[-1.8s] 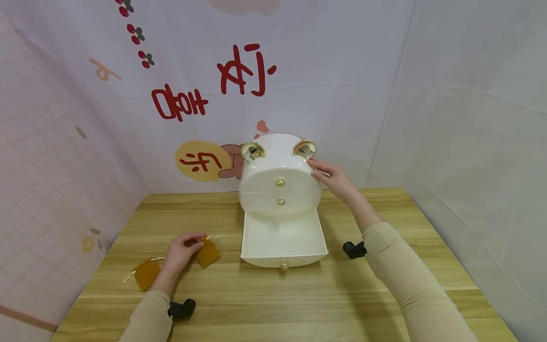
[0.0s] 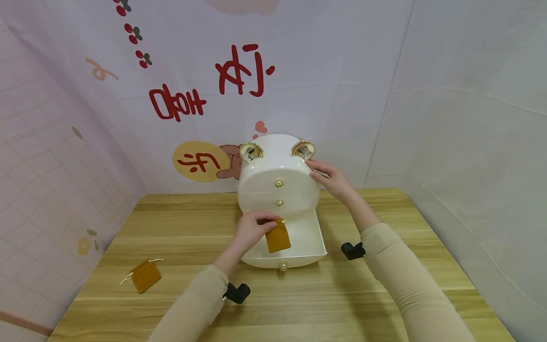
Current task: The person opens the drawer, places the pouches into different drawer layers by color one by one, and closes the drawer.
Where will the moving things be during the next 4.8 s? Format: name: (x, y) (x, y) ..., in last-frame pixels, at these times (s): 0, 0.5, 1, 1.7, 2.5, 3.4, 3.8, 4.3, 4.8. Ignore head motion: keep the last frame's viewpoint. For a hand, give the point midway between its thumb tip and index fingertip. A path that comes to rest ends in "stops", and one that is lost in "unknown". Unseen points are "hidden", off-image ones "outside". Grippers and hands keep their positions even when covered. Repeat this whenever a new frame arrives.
mustard drawstring pouch: (277, 237) (294, 232) (287, 247) stops
left hand: (279, 222) (297, 218) (296, 221) (264, 222) (210, 229) (150, 242) (136, 249) (139, 260) (142, 267)

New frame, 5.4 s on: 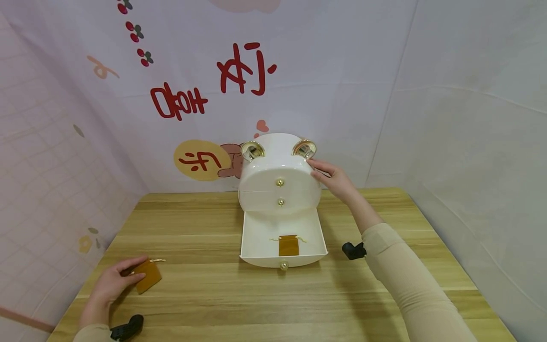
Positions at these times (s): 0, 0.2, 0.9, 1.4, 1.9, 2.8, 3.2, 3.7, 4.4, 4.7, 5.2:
mustard drawstring pouch: (147, 276) (147, 277) (143, 283) (148, 280) (169, 270) (221, 240) (246, 235) (266, 234) (272, 238) stops
left hand: (145, 269) (145, 269) (143, 269) (146, 266) (167, 255) (220, 226) (246, 222) (268, 221) (270, 219) (274, 220) (279, 226)

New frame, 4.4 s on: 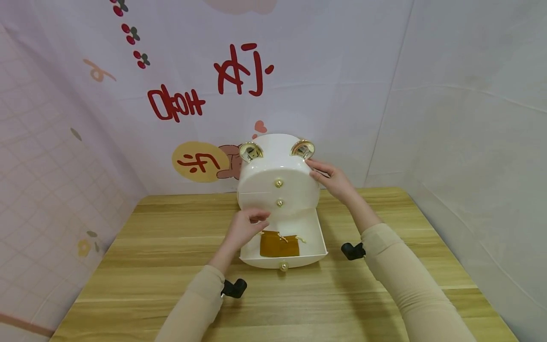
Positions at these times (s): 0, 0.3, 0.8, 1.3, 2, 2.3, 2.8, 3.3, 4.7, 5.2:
white drawer with gold knob: (283, 243) (283, 243) (283, 243) (283, 243) (283, 243) (283, 243) (282, 243) (283, 243) (281, 230) (280, 225)
left hand: (270, 220) (273, 221) (279, 227) (285, 245) (284, 274) (284, 273) (285, 273) (286, 270) (282, 245) (282, 238)

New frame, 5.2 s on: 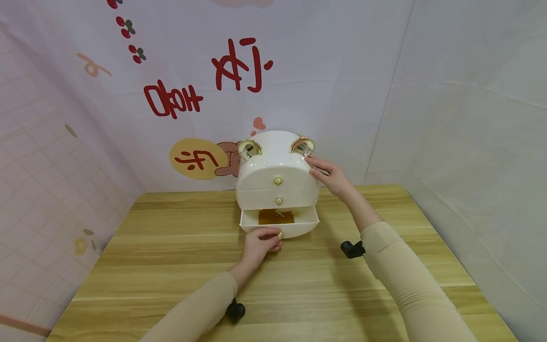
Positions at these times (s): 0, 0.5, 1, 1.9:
left hand: (281, 236) (281, 231) (281, 228) (280, 222)

